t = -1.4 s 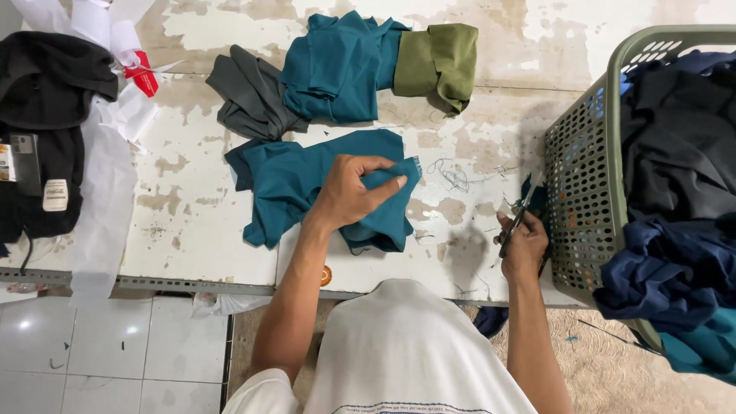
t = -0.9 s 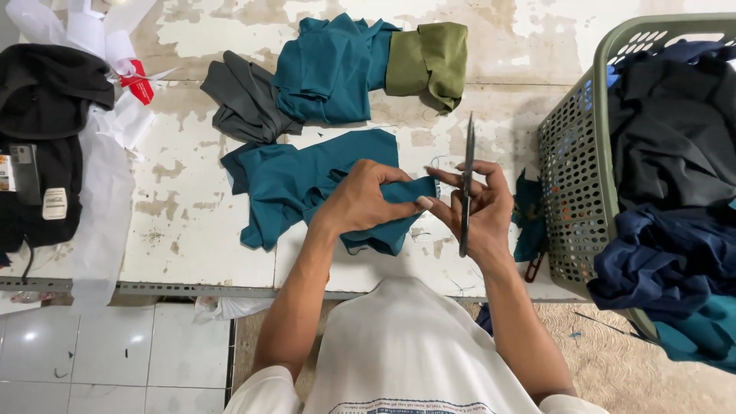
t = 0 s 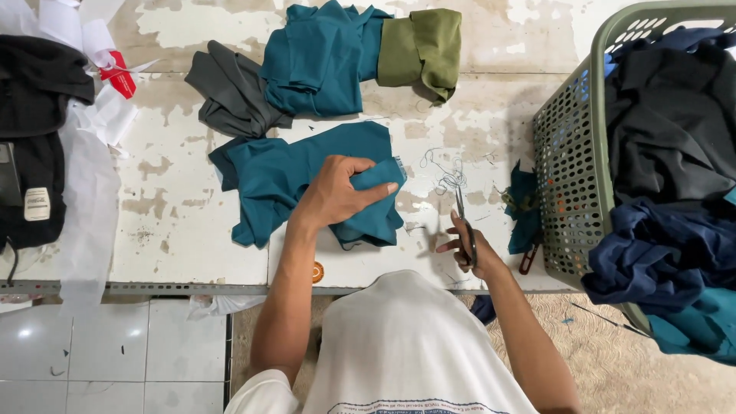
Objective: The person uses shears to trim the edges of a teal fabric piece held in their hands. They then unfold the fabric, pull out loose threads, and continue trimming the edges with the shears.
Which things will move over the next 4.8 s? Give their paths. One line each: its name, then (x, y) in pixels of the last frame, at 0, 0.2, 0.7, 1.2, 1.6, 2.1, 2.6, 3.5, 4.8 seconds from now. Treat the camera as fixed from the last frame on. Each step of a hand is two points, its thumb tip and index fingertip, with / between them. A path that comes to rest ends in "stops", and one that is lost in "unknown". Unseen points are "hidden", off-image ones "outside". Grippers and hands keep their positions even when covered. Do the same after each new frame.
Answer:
black-handled shears: (465, 227) (462, 226) (473, 195) (459, 189) (472, 191) (479, 187) (476, 186) (503, 186) (518, 158)
teal fabric piece: (374, 209) (374, 209) (392, 218) (381, 218) (388, 214) (390, 212) (389, 217) (394, 207) (436, 192)
left hand: (383, 183)/(370, 193) (386, 179)/(375, 196) (418, 191)/(416, 197) (394, 171)/(398, 180) (400, 163)/(402, 174) (385, 155)/(390, 167) (407, 180)/(410, 183) (355, 153)/(358, 157) (429, 234)/(427, 229)
right hand: (451, 210)/(445, 232) (465, 205)/(433, 229) (433, 210)/(447, 176) (415, 203)/(426, 173) (428, 199)/(440, 170) (435, 194)/(449, 166) (432, 196)/(444, 167) (460, 191)/(474, 164) (482, 142)/(502, 124)

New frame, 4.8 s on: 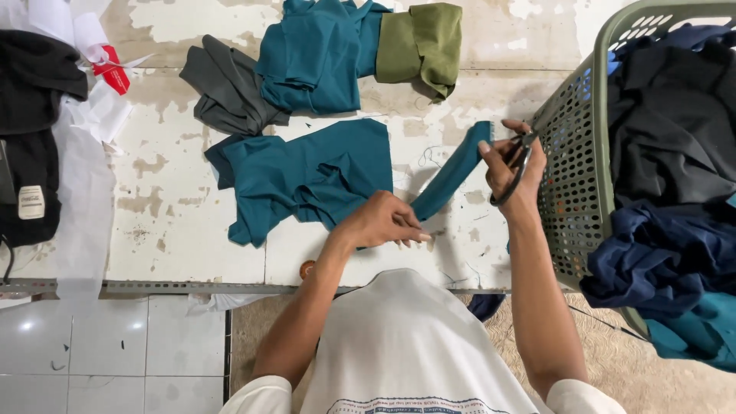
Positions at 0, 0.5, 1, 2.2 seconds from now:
black-handled shears: (519, 160) (487, 129) (487, 150) (505, 127)
teal fabric piece: (435, 193) (408, 180) (404, 209) (366, 161)
left hand: (426, 237)/(425, 231) (468, 259)/(466, 237) (386, 148)/(388, 145) (344, 144)/(335, 138)
right hand: (482, 143)/(502, 124) (445, 139)/(458, 110) (437, 174)/(446, 137) (459, 126)/(466, 106)

